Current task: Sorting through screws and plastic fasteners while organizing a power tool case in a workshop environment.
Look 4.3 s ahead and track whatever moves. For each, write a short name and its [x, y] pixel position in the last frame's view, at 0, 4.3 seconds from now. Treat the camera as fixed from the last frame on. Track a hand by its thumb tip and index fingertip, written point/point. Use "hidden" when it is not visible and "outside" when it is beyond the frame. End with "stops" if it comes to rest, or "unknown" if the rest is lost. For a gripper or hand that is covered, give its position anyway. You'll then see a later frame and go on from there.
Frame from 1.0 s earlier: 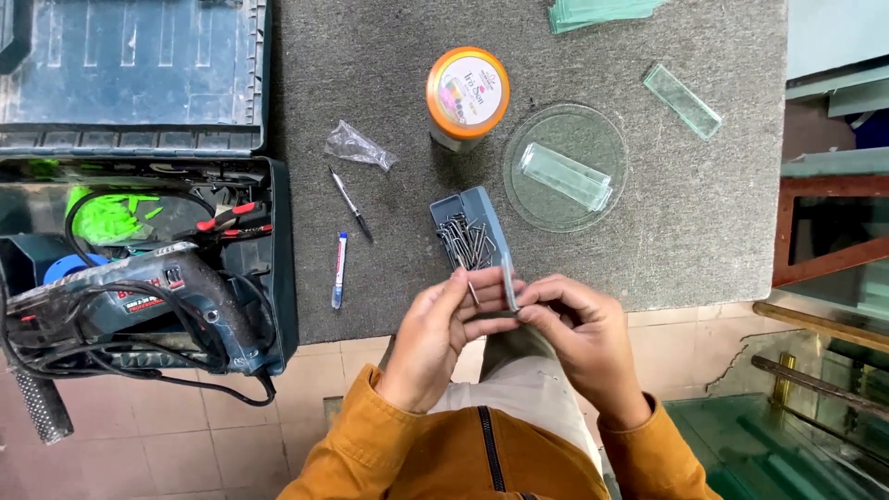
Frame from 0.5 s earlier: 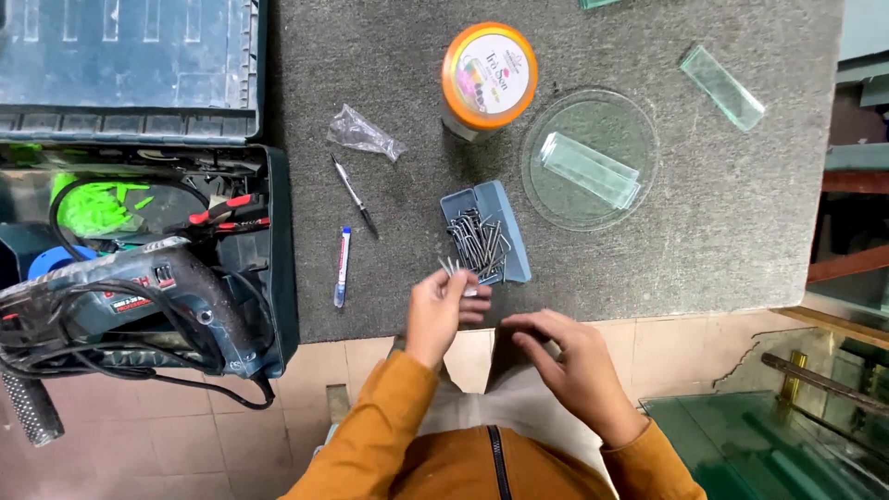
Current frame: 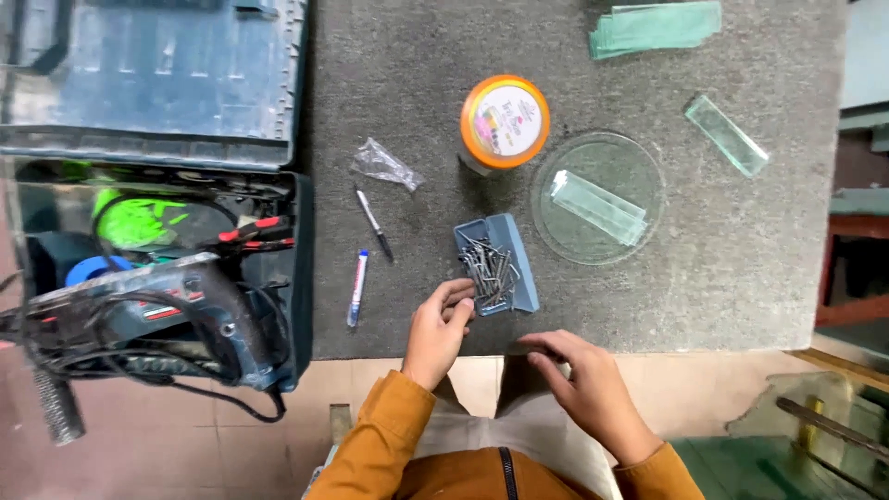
left hand: [466, 301]/[474, 284] outside
right hand: [532, 358]/[519, 344] [220, 475]/[217, 472]

